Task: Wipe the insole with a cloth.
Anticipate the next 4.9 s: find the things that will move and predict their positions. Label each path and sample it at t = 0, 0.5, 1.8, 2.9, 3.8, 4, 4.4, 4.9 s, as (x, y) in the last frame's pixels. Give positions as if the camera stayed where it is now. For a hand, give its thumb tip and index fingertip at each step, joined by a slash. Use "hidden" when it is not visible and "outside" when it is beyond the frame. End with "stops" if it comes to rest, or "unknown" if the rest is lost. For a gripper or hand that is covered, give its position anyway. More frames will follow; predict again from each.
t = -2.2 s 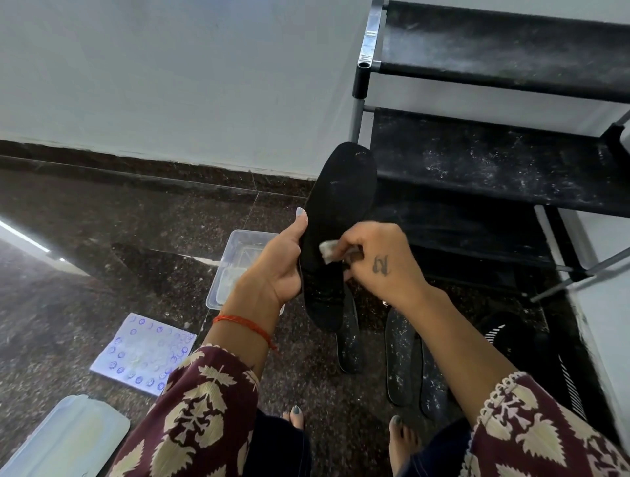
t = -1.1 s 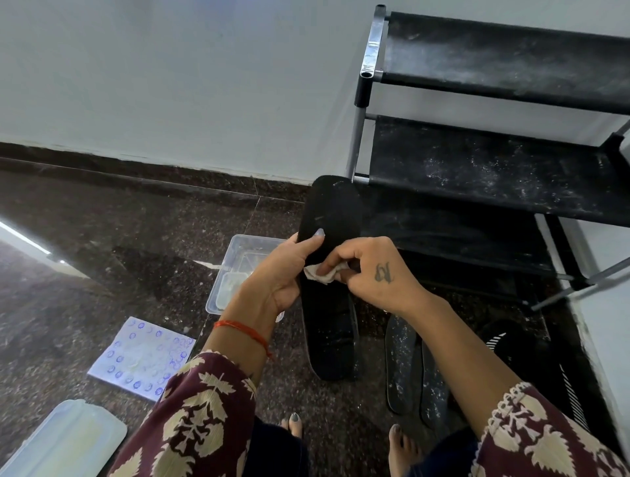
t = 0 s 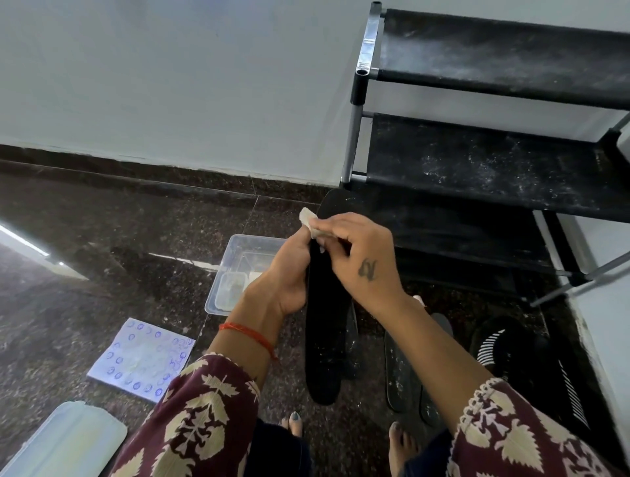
black insole: (327, 293) (334, 298) (331, 307) (326, 307) (327, 313) (322, 310) stops
small white cloth: (310, 221) (342, 203) (340, 212) (355, 225) (337, 219) (318, 248) (326, 218) (373, 210)
left hand: (322, 215)/(357, 244) (330, 223)/(363, 234) (302, 207)/(362, 238) (306, 208)/(358, 235) (309, 208)/(362, 242) (299, 207)/(355, 242) (307, 208)/(358, 236) (306, 207)/(356, 239)
right hand: (324, 235)/(310, 219) (355, 211)/(350, 197) (348, 219)/(341, 202) (373, 226)/(354, 220) (346, 224)/(336, 206) (333, 247)/(312, 244) (343, 224)/(330, 207) (380, 210)/(373, 213)

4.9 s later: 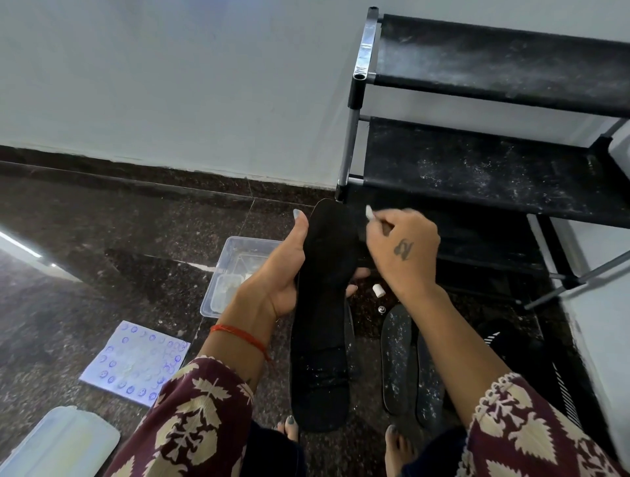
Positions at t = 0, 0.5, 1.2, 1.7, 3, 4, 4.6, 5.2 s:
small white cloth: (370, 213) (363, 212) (347, 214) (355, 214) (334, 227) (317, 265) (329, 267) (321, 264)
left hand: (303, 210)/(353, 242) (304, 210)/(354, 243) (307, 213)/(356, 246) (297, 212)/(346, 241) (300, 213)/(351, 243) (287, 207)/(342, 244) (294, 206)/(346, 244) (292, 207)/(339, 241)
right hand: (377, 214)/(370, 216) (371, 212)/(364, 203) (361, 217)/(346, 198) (363, 217)/(356, 206) (333, 233)/(330, 220) (331, 266)/(310, 265) (346, 267)/(326, 268) (328, 265)/(319, 257)

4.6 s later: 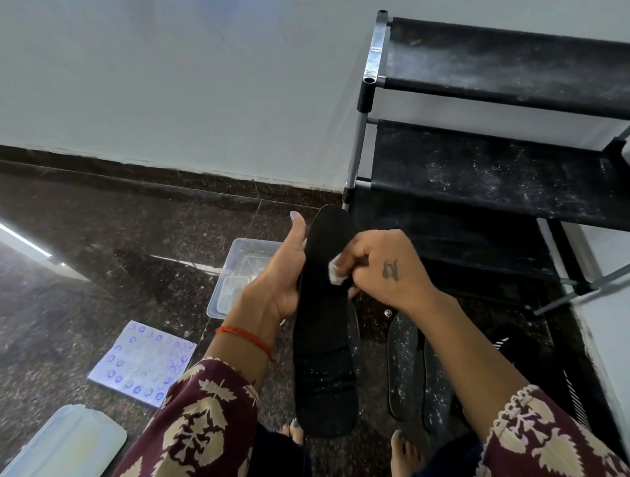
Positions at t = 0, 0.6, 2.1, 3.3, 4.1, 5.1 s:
black insole: (323, 317) (319, 313) (326, 287) (332, 271) (329, 267) (323, 258)
small white cloth: (337, 270) (329, 268) (348, 241) (352, 241) (337, 246) (356, 245)
left hand: (302, 209)/(354, 248) (301, 210)/(347, 244) (297, 212)/(351, 235) (312, 217)/(362, 240) (304, 216)/(354, 238) (294, 211)/(344, 231)
right hand: (354, 270)/(334, 272) (337, 268)/(327, 260) (362, 247)/(349, 235) (358, 245)/(353, 228) (343, 249)/(333, 240) (373, 245)/(354, 235)

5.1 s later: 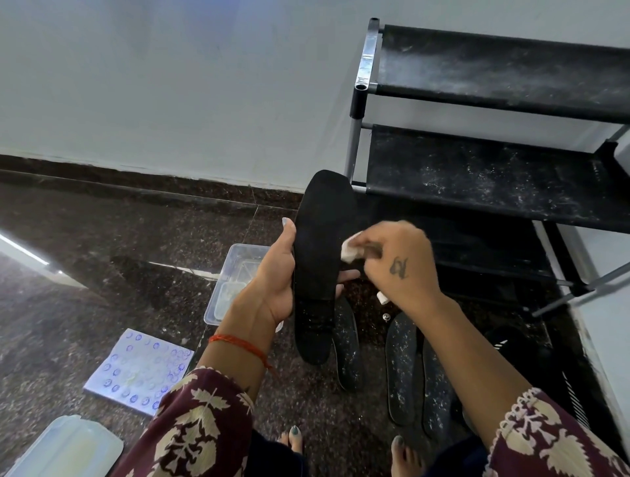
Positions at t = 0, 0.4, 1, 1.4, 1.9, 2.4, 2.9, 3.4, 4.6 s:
black insole: (318, 264) (316, 263) (315, 260) (317, 254) (316, 254) (314, 257) (318, 249) (313, 244) (298, 244)
small white cloth: (350, 250) (334, 271) (318, 280) (304, 265) (325, 263) (329, 274) (333, 255) (301, 283) (281, 293)
left hand: (289, 217)/(339, 236) (289, 218)/(341, 240) (286, 218)/(339, 238) (294, 220)/(350, 249) (284, 219)/(338, 235) (280, 219)/(335, 232) (298, 216)/(345, 230) (292, 218)/(344, 239) (263, 219)/(323, 241)
right hand: (368, 250)/(349, 241) (343, 266)/(331, 261) (323, 275)/(316, 268) (298, 271)/(299, 259) (332, 266)/(320, 260) (327, 274)/(325, 271) (334, 253)/(335, 252) (303, 282)/(299, 281) (294, 294)/(277, 295)

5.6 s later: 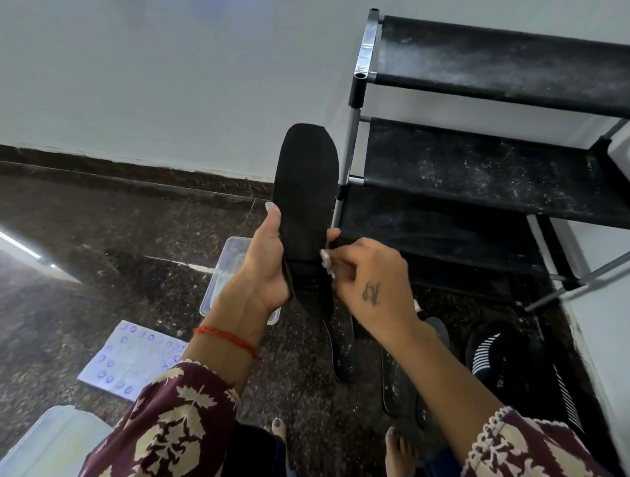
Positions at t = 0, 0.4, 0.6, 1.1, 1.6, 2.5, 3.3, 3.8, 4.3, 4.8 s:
small white cloth: (327, 262) (294, 276) (311, 270) (295, 279) (319, 258) (322, 245) (294, 264) (337, 252) (311, 305) (296, 274)
left hand: (272, 202)/(329, 220) (274, 203)/(328, 222) (277, 203)/(332, 225) (273, 202)/(325, 223) (284, 196)/(337, 213) (281, 199)/(347, 218) (277, 199)/(337, 215) (281, 199)/(339, 213) (275, 200)/(333, 213) (280, 201)/(338, 224)
right hand: (335, 257)/(323, 253) (309, 272)/(295, 273) (327, 269)/(310, 266) (307, 277)/(293, 272) (318, 259)/(314, 248) (318, 248)/(317, 238) (301, 269)/(294, 257) (340, 249)/(336, 245) (327, 287)/(305, 296) (307, 281)/(294, 265)

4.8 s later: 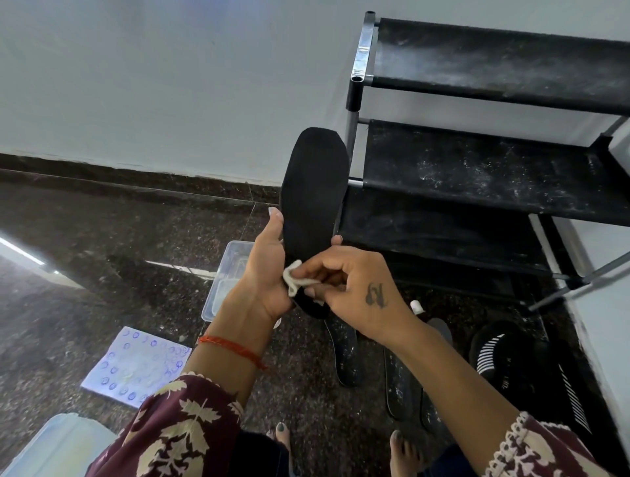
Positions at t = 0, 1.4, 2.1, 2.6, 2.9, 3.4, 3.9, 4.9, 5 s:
black insole: (311, 220) (309, 217) (315, 214) (318, 214) (310, 213) (307, 208) (305, 202) (305, 207) (301, 208)
small white cloth: (296, 279) (305, 280) (337, 266) (334, 266) (330, 261) (318, 269) (352, 257) (343, 255) (324, 274)
left hand: (279, 206)/(338, 228) (274, 206)/(333, 222) (279, 208)/(337, 224) (281, 210)/(339, 227) (273, 206)/(331, 219) (270, 202)/(330, 217) (268, 202)/(328, 208) (269, 205)/(331, 213) (267, 207)/(328, 214)
right hand: (307, 286)/(294, 271) (320, 279)/(308, 279) (346, 260)/(343, 263) (345, 266)/(342, 260) (337, 260)/(326, 252) (329, 265)/(315, 262) (354, 248)/(347, 249) (348, 252)/(339, 249) (325, 269)/(314, 264)

